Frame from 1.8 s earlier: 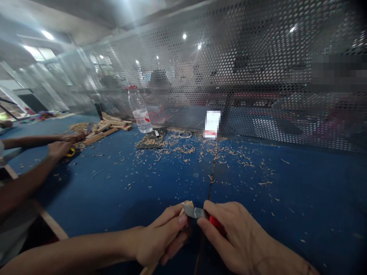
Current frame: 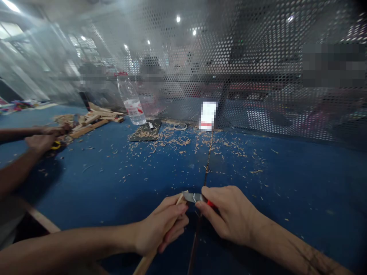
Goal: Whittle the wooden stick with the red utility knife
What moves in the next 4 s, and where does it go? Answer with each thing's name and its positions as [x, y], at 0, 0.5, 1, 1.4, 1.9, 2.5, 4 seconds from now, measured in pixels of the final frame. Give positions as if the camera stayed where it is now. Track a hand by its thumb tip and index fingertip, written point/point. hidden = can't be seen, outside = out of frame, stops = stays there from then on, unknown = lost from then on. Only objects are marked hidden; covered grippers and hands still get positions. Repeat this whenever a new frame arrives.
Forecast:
flat wooden stick: [159, 238] [161, 238] [167, 235] [163, 228] [164, 228] [152, 234] [161, 227]
red utility knife: [209, 203] [208, 207] [207, 212] [222, 176] [233, 164] [226, 174] [217, 191]
wooden-handled carving tool: hidden hidden hidden [213, 205] [200, 168] [180, 156] [180, 156]
left hand: [189, 203]/[189, 217] [190, 206]/[187, 220] [188, 213]/[192, 231] [183, 190]/[183, 209] [191, 204]/[185, 208] [187, 183]/[182, 207] [189, 187]/[191, 203]

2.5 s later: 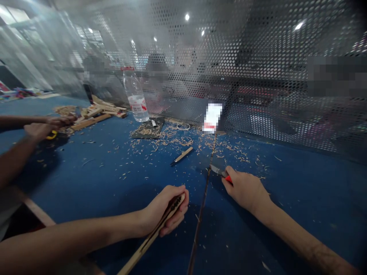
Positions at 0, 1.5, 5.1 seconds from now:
flat wooden stick: [152, 236] [161, 229] [158, 247]
red utility knife: [228, 178] [220, 195] [202, 226]
left hand: [190, 185]/[183, 209] [191, 190]/[192, 205] [189, 230]/[186, 225]
right hand: [225, 177]/[227, 178] [208, 190]/[213, 199] [193, 226]/[190, 241]

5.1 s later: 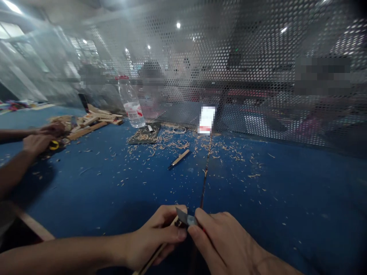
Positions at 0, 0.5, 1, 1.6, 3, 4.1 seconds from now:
flat wooden stick: [158, 251] [154, 252] [153, 251] [152, 229] [152, 241] [153, 235]
red utility knife: [200, 226] [201, 220] [211, 193] [211, 199] stops
left hand: [187, 231]/[185, 227] [190, 226]/[186, 226] [185, 235]/[174, 238] [182, 186]/[186, 188] [194, 222]/[185, 215] [179, 214]/[179, 208]
right hand: [191, 226]/[190, 242] [194, 217]/[196, 238] [205, 191]/[211, 201] [203, 197]/[207, 201] stops

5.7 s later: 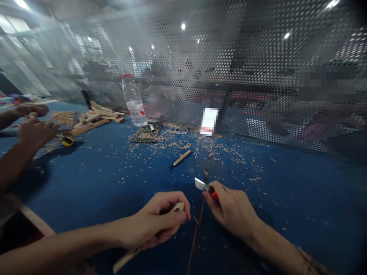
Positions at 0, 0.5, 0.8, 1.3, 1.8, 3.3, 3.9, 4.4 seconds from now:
flat wooden stick: [149, 237] [186, 212] [189, 205] [194, 198] [187, 198] [190, 195] [190, 201] [190, 202]
red utility knife: [214, 195] [223, 218] [223, 219] [220, 215] [222, 204] [220, 208] [222, 217] [221, 216]
left hand: [185, 218]/[180, 221] [204, 216]/[193, 221] [205, 234]/[196, 219] [214, 226]/[197, 209] [211, 209]/[194, 205] [205, 200]/[194, 208] [211, 210]/[198, 212] [208, 205]/[200, 214]
right hand: [207, 189]/[209, 194] [215, 217]/[213, 228] [213, 217]/[208, 226] [208, 211]/[209, 221] [214, 206]/[210, 211] [213, 205]/[212, 214] [217, 214]/[217, 229] [216, 212]/[213, 224]

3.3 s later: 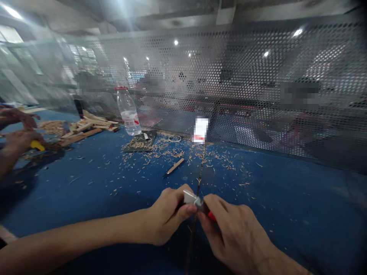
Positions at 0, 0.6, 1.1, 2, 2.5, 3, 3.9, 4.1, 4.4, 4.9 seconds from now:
red utility knife: [209, 213] [210, 221] [210, 220] [210, 217] [211, 213] [210, 219] [212, 222] stops
left hand: [196, 206]/[187, 215] [201, 215]/[190, 219] [199, 211]/[192, 221] [197, 208]/[190, 222] [196, 203]/[192, 220] [199, 208]/[187, 217] [200, 212]/[188, 218] [198, 212]/[191, 219] [195, 210]/[191, 219] [197, 213]/[190, 223]
right hand: [202, 211]/[204, 220] [205, 218]/[207, 233] [205, 217]/[204, 229] [205, 213]/[202, 224] [203, 210]/[202, 218] [202, 211]/[203, 229] [203, 216]/[204, 239] [202, 217]/[203, 232] [202, 216]/[203, 229] [202, 215]/[204, 235]

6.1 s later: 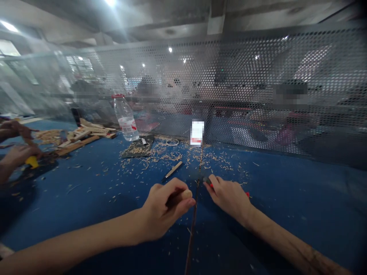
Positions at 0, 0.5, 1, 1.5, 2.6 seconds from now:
flat wooden stick: [176, 202] [168, 210] [170, 210] [169, 210] [178, 206]
red utility knife: [213, 186] [212, 185] [213, 185] [213, 185] [211, 209]
left hand: [190, 197]/[187, 199] [188, 186]/[183, 183] [192, 190]/[185, 185] [188, 194]/[184, 185] [192, 206]/[186, 208]
right hand: [208, 182]/[212, 184] [208, 182]/[211, 185] [208, 183]/[211, 185] [208, 183]/[211, 185] [198, 203]/[205, 219]

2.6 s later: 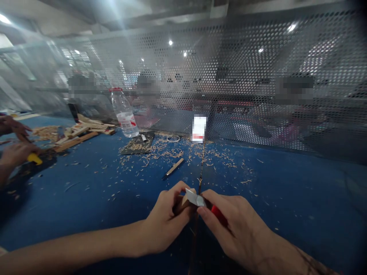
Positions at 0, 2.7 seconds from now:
flat wooden stick: [179, 207] [178, 219]
red utility knife: [216, 211] [228, 178]
left hand: [195, 207]/[188, 209] [190, 207]/[188, 223]
right hand: [201, 205]/[210, 221] [216, 175]/[223, 187]

